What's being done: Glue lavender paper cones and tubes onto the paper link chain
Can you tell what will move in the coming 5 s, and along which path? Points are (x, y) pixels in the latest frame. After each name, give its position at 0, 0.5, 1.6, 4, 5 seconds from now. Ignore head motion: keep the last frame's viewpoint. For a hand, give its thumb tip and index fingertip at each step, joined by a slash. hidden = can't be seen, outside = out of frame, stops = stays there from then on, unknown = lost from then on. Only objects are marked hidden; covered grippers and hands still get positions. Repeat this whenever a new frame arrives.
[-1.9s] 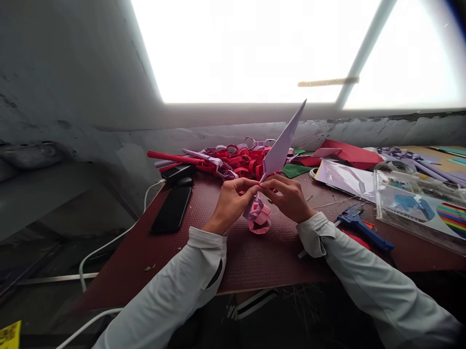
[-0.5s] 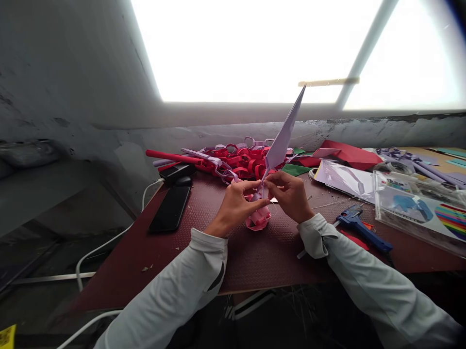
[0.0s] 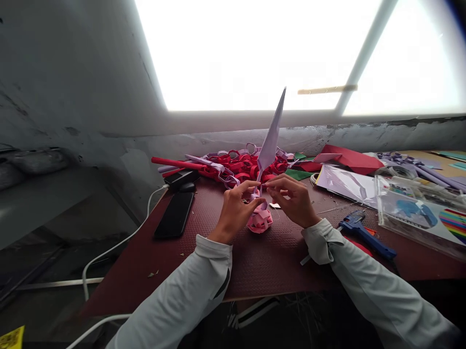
pink and lavender paper chain with lavender cone and tube: (260, 183) (261, 183) (261, 183) (261, 182) (271, 187)
blue hot glue gun: (365, 235) (365, 235) (381, 202) (333, 183) (341, 225)
left hand: (267, 198)/(263, 185) (271, 203)/(266, 191) (268, 203)/(261, 192) (269, 199)/(266, 191) (278, 206)/(277, 200)
right hand: (268, 190)/(265, 188) (289, 176)/(284, 176) (383, 210)/(370, 213) (323, 187)/(333, 192) (274, 190)/(272, 189)

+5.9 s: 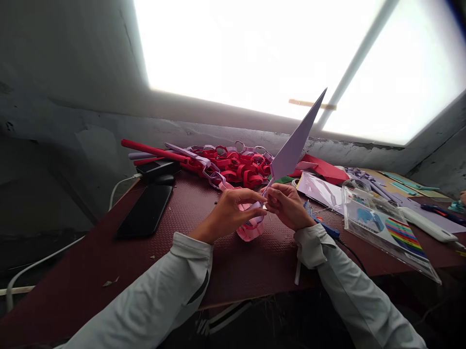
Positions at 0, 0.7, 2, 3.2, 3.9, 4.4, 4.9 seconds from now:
pink and lavender paper chain with lavender cone and tube: (266, 191) (264, 192) (264, 193) (252, 186) (251, 184) (248, 187) (249, 189)
blue hot glue gun: (325, 229) (325, 229) (325, 229) (325, 229) (310, 217) (310, 196) (285, 203)
left hand: (269, 213)/(268, 204) (272, 215)/(260, 192) (269, 214)/(262, 192) (259, 202)/(256, 181) (256, 200)/(253, 177) (254, 202)/(249, 178) (255, 204)/(251, 178)
right hand: (269, 188)/(267, 196) (265, 195)/(265, 196) (267, 192)/(270, 196) (287, 211)/(288, 215) (315, 225)/(313, 220) (302, 204)/(301, 203) (280, 208)/(282, 208)

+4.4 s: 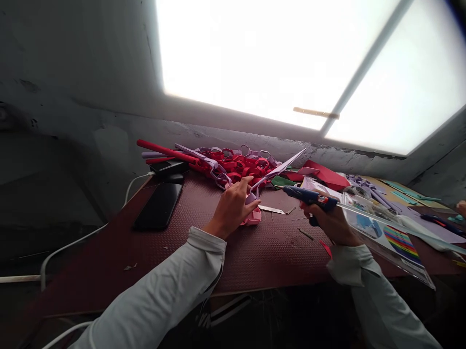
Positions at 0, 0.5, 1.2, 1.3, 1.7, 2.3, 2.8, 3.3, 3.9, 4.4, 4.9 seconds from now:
pink and lavender paper chain with lavender cone and tube: (254, 188) (255, 190) (255, 190) (255, 190) (256, 190) (257, 190) (257, 189) (253, 187) (262, 183) (266, 188) (265, 189)
blue hot glue gun: (312, 199) (288, 204) (288, 203) (288, 203) (293, 205) (290, 209) (295, 207) (329, 220) (329, 227) stops
left hand: (258, 202)/(255, 180) (260, 204)/(257, 180) (259, 204)/(258, 181) (259, 204)/(258, 181) (258, 204)/(258, 181) (260, 203)/(262, 181) (259, 202)/(260, 181) (261, 199)/(252, 181) (264, 195)/(253, 181) (270, 202)/(259, 184) (272, 205)/(260, 186)
right hand: (303, 206)/(302, 205) (283, 209)/(285, 209) (282, 208)/(293, 214) (282, 208)/(294, 213) (286, 210)/(290, 212) (283, 213)/(294, 219) (287, 210)/(298, 217) (328, 226)/(330, 224) (267, 185)/(264, 186) (270, 187)/(268, 189) (266, 189)/(266, 193)

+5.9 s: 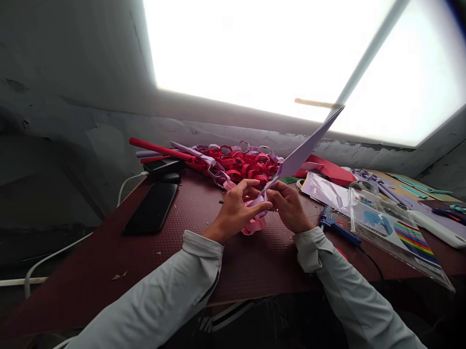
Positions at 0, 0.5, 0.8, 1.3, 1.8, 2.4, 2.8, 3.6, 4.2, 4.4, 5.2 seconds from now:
pink and lavender paper chain with lavender cone and tube: (266, 190) (266, 191) (265, 191) (266, 190) (266, 189) (268, 191) (269, 191) (252, 190) (255, 193) (253, 196) (246, 185)
left hand: (275, 205)/(262, 184) (275, 206)/(267, 196) (276, 207)/(268, 198) (275, 205)/(267, 195) (273, 205)/(266, 195) (266, 201)/(259, 188) (264, 197)/(264, 198) (267, 200)/(261, 191) (253, 184)/(253, 186) (253, 189)/(253, 187) (244, 179)/(236, 174)
right hand: (266, 190)/(267, 193) (267, 190)/(267, 192) (266, 191)/(266, 194) (269, 187)/(271, 195) (273, 184)/(275, 194) (275, 183)/(277, 185) (276, 183)/(274, 185) (258, 180)/(252, 183) (258, 187)/(255, 194) (256, 189)/(251, 196) (259, 183)/(257, 186)

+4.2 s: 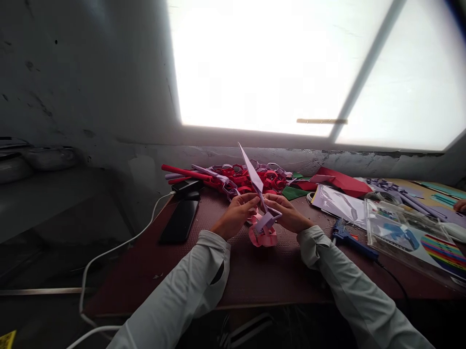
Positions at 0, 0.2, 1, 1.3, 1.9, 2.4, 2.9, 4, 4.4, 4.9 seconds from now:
pink and lavender paper chain with lavender cone and tube: (264, 206) (262, 209) (256, 199) (256, 201) (261, 203) (260, 204) (260, 205) (263, 206) (263, 207) (260, 200)
left hand: (261, 198)/(262, 200) (261, 202)/(261, 200) (253, 194)/(246, 190) (254, 196)/(249, 189) (260, 204)/(256, 193) (261, 204)/(255, 194) (262, 205)/(256, 196) (265, 207)/(262, 201) (264, 207)/(257, 201) (256, 193)/(252, 194)
right hand: (266, 200)/(264, 207) (264, 202)/(260, 208) (267, 197)/(266, 199) (264, 202)/(261, 200) (266, 201)/(261, 200) (267, 202)/(261, 202) (266, 202)/(261, 203) (268, 203)/(266, 204) (268, 203)/(266, 205) (262, 205)/(263, 186)

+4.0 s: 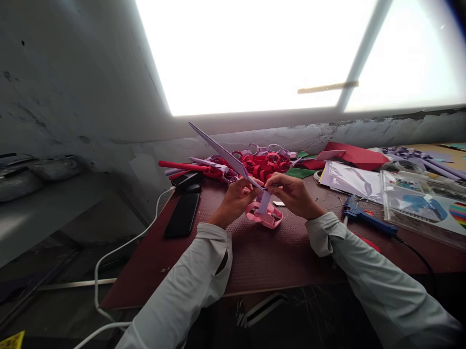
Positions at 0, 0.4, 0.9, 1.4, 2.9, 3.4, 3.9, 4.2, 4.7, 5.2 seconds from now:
pink and lavender paper chain with lavender cone and tube: (263, 192) (263, 193) (260, 186) (256, 186) (261, 193) (271, 192) (271, 191) (259, 185) (240, 159) (189, 170)
left hand: (265, 193)/(262, 187) (264, 193)/(257, 188) (254, 179)/(251, 180) (243, 174)/(240, 175) (262, 191)/(262, 189) (210, 169)/(217, 161) (214, 150)/(216, 149) (197, 99)/(198, 98) outside outside
right hand: (268, 188)/(267, 190) (268, 188)/(266, 190) (262, 190)/(262, 171) (259, 195)/(257, 182) (279, 172)/(277, 176) (311, 153)/(315, 160) (317, 153)/(314, 156) (306, 163)/(299, 158) (292, 182)/(282, 183) (284, 191)/(273, 189)

